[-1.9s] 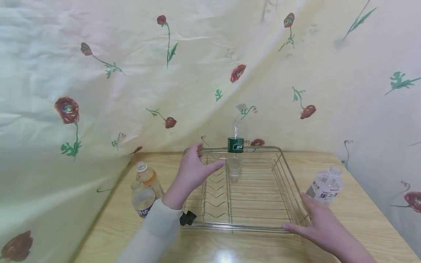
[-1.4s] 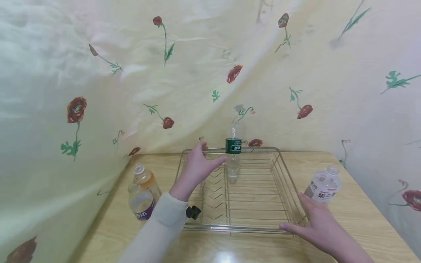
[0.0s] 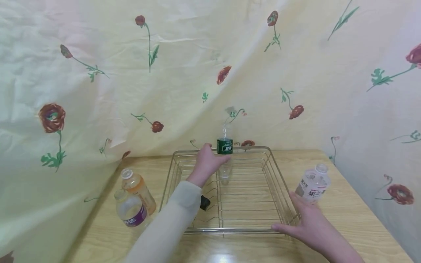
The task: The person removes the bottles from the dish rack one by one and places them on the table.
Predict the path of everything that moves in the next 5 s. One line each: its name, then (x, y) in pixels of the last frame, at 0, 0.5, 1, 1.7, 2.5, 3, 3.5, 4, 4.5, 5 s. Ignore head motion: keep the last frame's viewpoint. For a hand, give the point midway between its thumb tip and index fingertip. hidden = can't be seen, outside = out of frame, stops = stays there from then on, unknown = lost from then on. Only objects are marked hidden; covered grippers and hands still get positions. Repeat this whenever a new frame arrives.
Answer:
left hand: (227, 150) (227, 151) (232, 153) (232, 154) (232, 155) (232, 154) (232, 151) (235, 147) stops

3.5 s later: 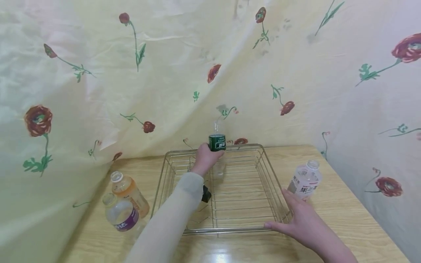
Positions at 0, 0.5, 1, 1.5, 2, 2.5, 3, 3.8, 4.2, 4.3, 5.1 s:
clear plastic bottle with green label: (217, 144) (220, 140) (220, 139) (223, 140) (221, 142) (219, 148) (221, 153) (221, 166) (222, 169) (222, 171) (222, 176)
left hand: (225, 150) (228, 145) (228, 145) (230, 146) (226, 148) (225, 154) (226, 159) (226, 172) (227, 175) (227, 176) (226, 182)

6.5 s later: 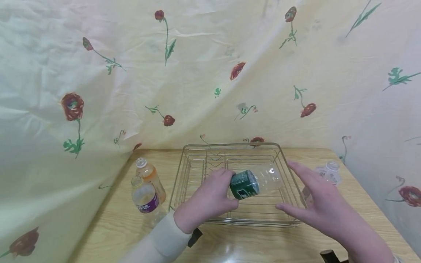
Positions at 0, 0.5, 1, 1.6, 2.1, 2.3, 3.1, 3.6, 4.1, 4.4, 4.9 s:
clear plastic bottle with green label: (243, 186) (241, 189) (240, 192) (243, 198) (247, 202) (248, 203) (250, 208) (251, 210) (255, 207) (260, 205) (266, 203)
left hand: (243, 190) (240, 193) (238, 195) (240, 200) (244, 205) (245, 206) (247, 209) (249, 210) (246, 199) (241, 195) (233, 193)
right hand: (288, 185) (282, 191) (276, 192) (267, 195) (262, 201) (261, 206) (261, 212) (261, 214) (266, 213) (269, 212) (274, 208)

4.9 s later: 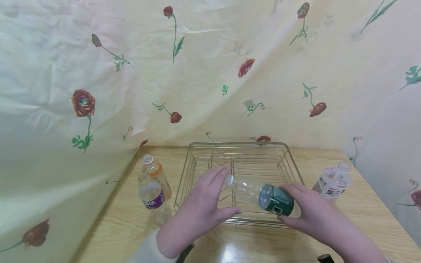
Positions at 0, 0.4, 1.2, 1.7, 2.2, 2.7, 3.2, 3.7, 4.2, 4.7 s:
clear plastic bottle with green label: (274, 199) (280, 197) (288, 195) (294, 190) (302, 189) (312, 192) (323, 203) (342, 207) (347, 211) (345, 215)
left hand: (243, 189) (238, 188) (225, 191) (219, 198) (212, 207) (207, 216) (203, 220) stops
right hand: (283, 205) (289, 203) (298, 201) (306, 197) (311, 195) (319, 198) (326, 208) (342, 214) (346, 212) (345, 218)

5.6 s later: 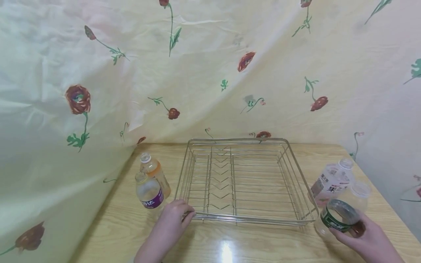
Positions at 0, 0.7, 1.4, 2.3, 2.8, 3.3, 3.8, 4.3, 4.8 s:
right hand: (341, 219) (345, 217) (365, 209) (379, 196) (389, 191) (383, 184) (374, 182) (370, 179) unknown

